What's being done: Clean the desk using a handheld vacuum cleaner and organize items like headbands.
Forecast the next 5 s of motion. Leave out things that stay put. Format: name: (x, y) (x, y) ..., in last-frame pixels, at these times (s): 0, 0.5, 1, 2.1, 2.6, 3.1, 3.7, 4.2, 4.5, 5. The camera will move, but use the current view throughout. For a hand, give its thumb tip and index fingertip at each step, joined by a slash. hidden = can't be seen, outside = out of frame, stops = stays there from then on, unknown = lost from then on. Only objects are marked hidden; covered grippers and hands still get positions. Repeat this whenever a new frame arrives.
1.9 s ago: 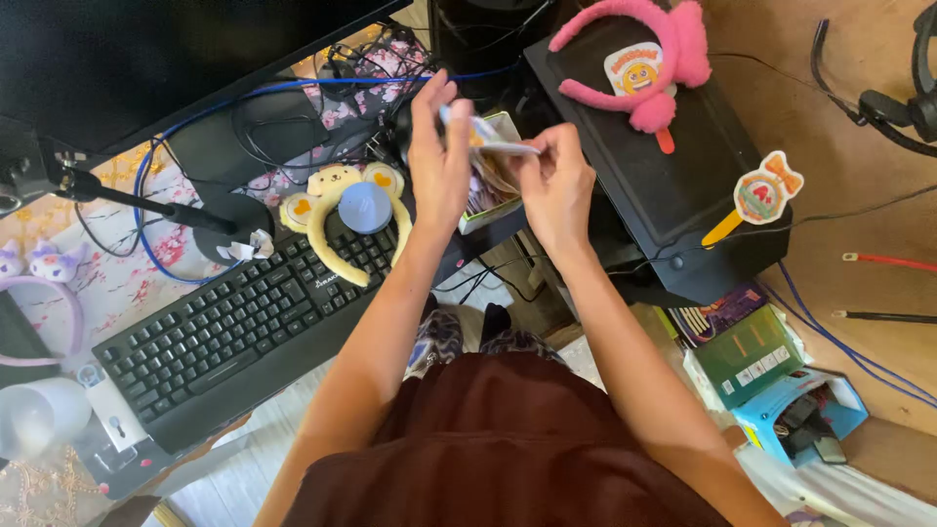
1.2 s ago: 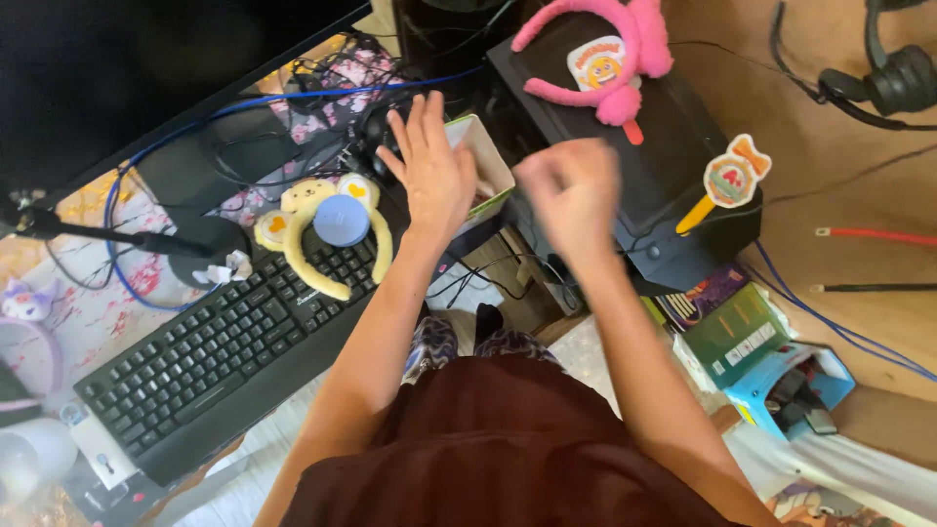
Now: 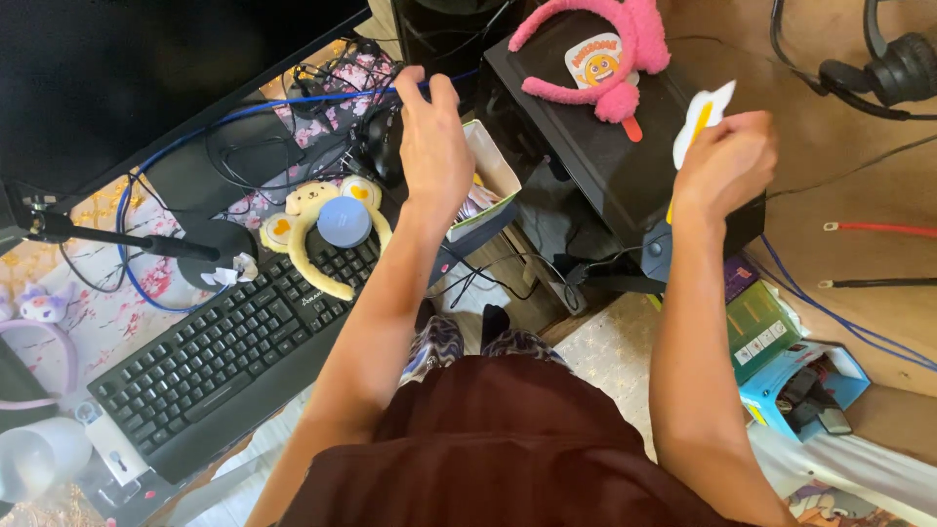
paper sign on yellow stick: (698, 127) (547, 98) hidden hidden hidden hidden hidden hidden hidden hidden
smiley sign on red stick: (599, 66) (599, 66) (599, 66) (626, 67) (619, 86) (615, 77) (499, 141) (487, 159) hidden hidden
pink plush headband: (608, 53) (608, 53) hidden (735, 103) (728, 100) (713, 98) (630, 120) stops
small green and white box: (483, 179) (483, 179) (483, 179) (483, 179) (483, 179) (483, 179) (483, 179) (471, 200) (477, 187) (449, 190)
left hand: (446, 139)/(445, 85) (460, 139)/(459, 99) (468, 125)/(445, 109) (608, 78)/(579, 25) (600, 89)/(579, 68) (593, 83)/(567, 58) (476, 117)/(441, 74) (450, 169)/(409, 143) (448, 187)/(416, 156) (340, 202)/(295, 188)
right hand: (725, 124)/(727, 132) (571, 126)/(570, 119) (490, 192)/(488, 185) (710, 140)/(722, 140) (705, 133)/(722, 130) (694, 134)/(707, 123) (524, 187)/(556, 111) (505, 171)/(518, 170) (474, 182)/(485, 168) (425, 179)/(427, 166)

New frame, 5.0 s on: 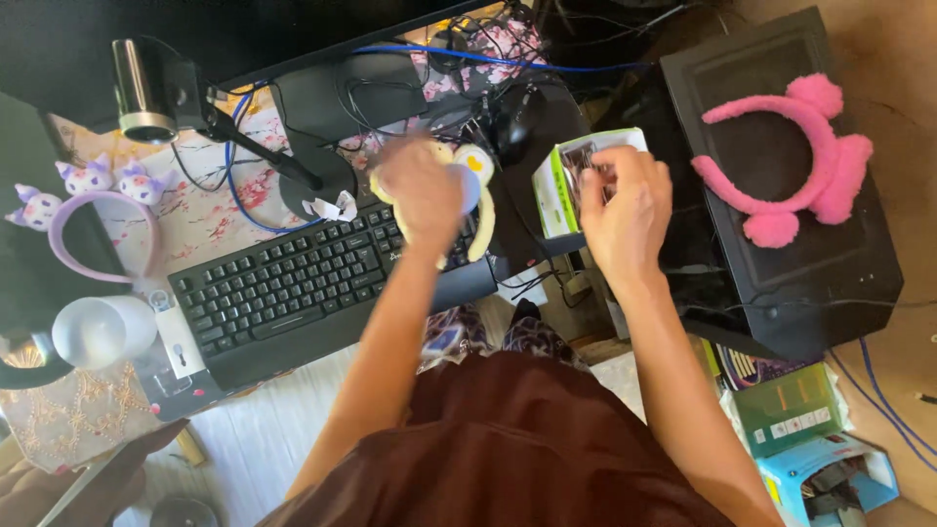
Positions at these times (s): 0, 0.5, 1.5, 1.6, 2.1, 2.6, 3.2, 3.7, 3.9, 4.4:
yellow plush puppy headband: (447, 190) (426, 165) (386, 119) (382, 130) (393, 128) stops
small green and white box: (583, 183) (600, 180) (600, 180) (600, 180) (595, 180) (847, 409) (911, 403) (930, 388) (926, 383) outside
left hand: (464, 162)/(424, 134) (402, 134)/(395, 134) (333, 131)/(338, 129) (337, 147)/(334, 144) (563, 178)/(532, 134) (818, 427)/(804, 345) (866, 431)/(858, 394) (817, 389)/(807, 373) (791, 381)/(786, 367) (710, 311)/(713, 296)
right hand: (591, 173)/(600, 162) (467, 199)/(478, 157) (468, 104)/(455, 112) (450, 123)/(453, 116) (649, 198)/(648, 206) (842, 434)/(822, 429) (891, 433)/(883, 427) (906, 408)/(900, 405) (913, 414)/(891, 414) (720, 301)/(709, 300)

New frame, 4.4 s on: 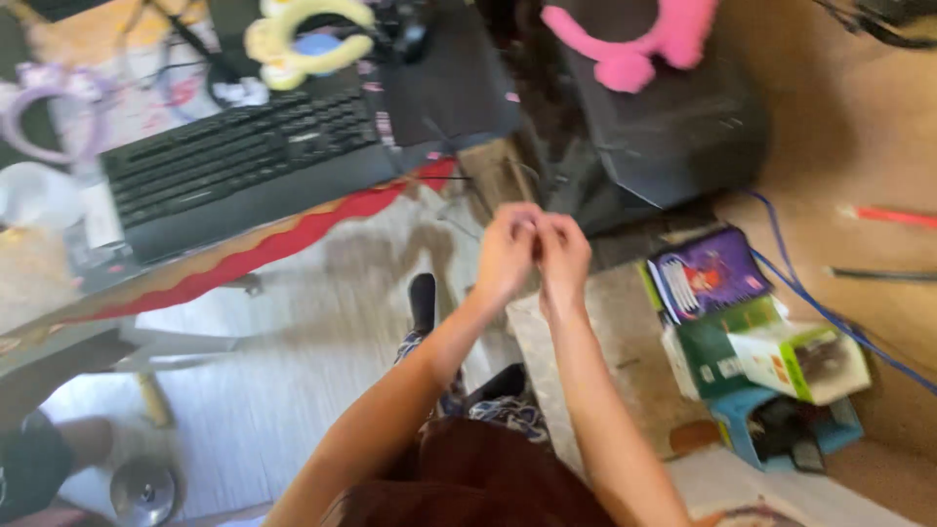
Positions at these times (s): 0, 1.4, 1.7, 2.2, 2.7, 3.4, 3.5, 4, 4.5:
yellow plush puppy headband: (307, 38) outside outside hidden hidden hidden hidden hidden hidden
left hand: (528, 227)/(534, 215) (409, 17)/(419, 29) outside unknown
right hand: (544, 221)/(537, 223) (499, 71)/(545, 29) outside unknown

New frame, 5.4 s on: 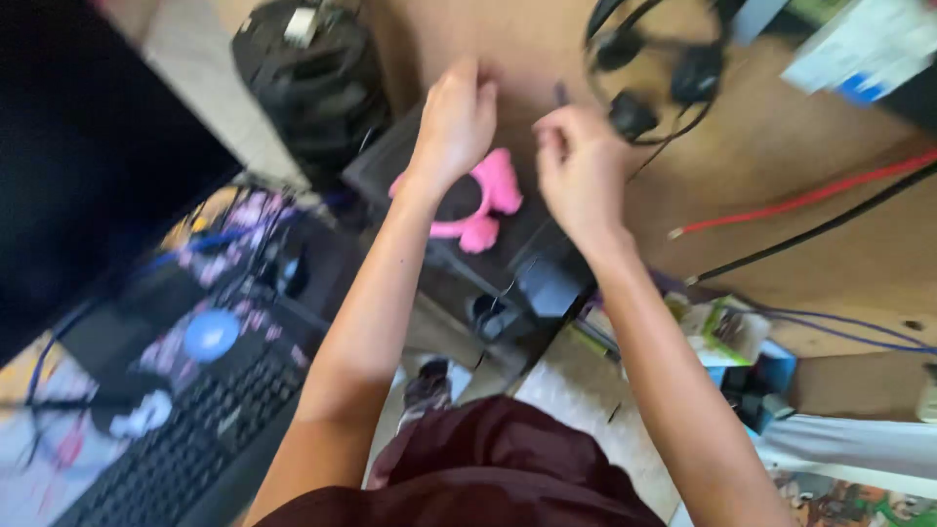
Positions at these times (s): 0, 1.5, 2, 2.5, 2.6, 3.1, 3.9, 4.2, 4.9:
purple headband with three characters: outside outside outside outside outside outside outside outside (5, 490)
left hand: (484, 81)/(492, 69) outside unknown
right hand: (553, 128)/(549, 121) outside unknown

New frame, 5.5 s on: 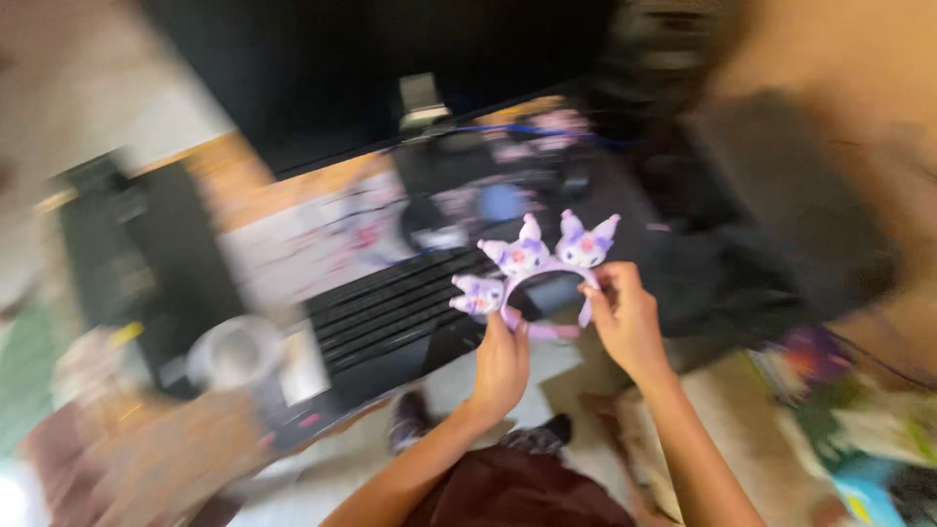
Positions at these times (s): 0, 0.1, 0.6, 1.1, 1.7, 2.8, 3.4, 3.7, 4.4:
purple headband with three characters: (542, 272) (649, 250) outside hidden hidden hidden hidden hidden hidden
round blue container: (502, 202) (502, 202) (502, 202) (502, 202) (502, 202) (502, 202) (502, 202) (502, 202) (448, 202)
left hand: (522, 324)/(512, 312) (599, 292)/(593, 285) outside unknown
right hand: (587, 287)/(598, 276) (677, 281)/(686, 266) outside unknown

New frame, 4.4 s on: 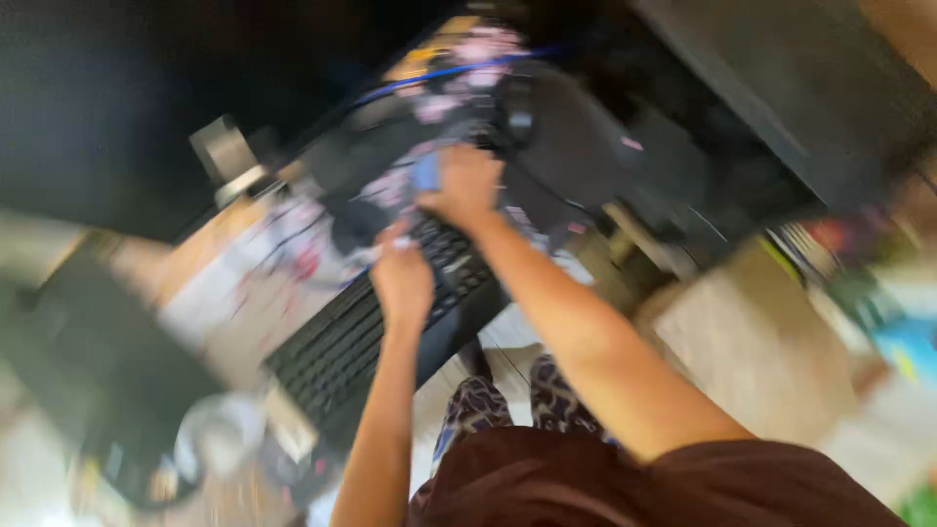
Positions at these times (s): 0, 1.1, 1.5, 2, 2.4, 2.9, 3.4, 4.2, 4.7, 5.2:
round blue container: (430, 173) (575, 220) (772, 288) (879, 300) (911, 285) (890, 309) hidden hidden hidden hidden
crumpled white paper: (365, 227) (365, 227) (365, 227) (365, 227) (365, 227) (365, 227) (365, 227) (364, 266) (369, 253) (292, 306)
left hand: (406, 242)/(403, 221) (557, 215)/(543, 211) (705, 271)/(712, 283) (789, 305)/(763, 300) (744, 311)/(733, 311) (701, 278)/(699, 277) (482, 348)/(480, 333) (275, 465)/(271, 461) (302, 392)/(300, 382) (277, 329)/(280, 328)
right hand: (423, 195)/(442, 158) (574, 217)/(562, 207) (774, 301)/(753, 284) (817, 301)/(854, 300) (841, 297)/(865, 289) (739, 285)/(737, 269) (522, 325)/(517, 317) (367, 294)/(359, 280) (369, 267)/(363, 257) (274, 337)/(277, 324)

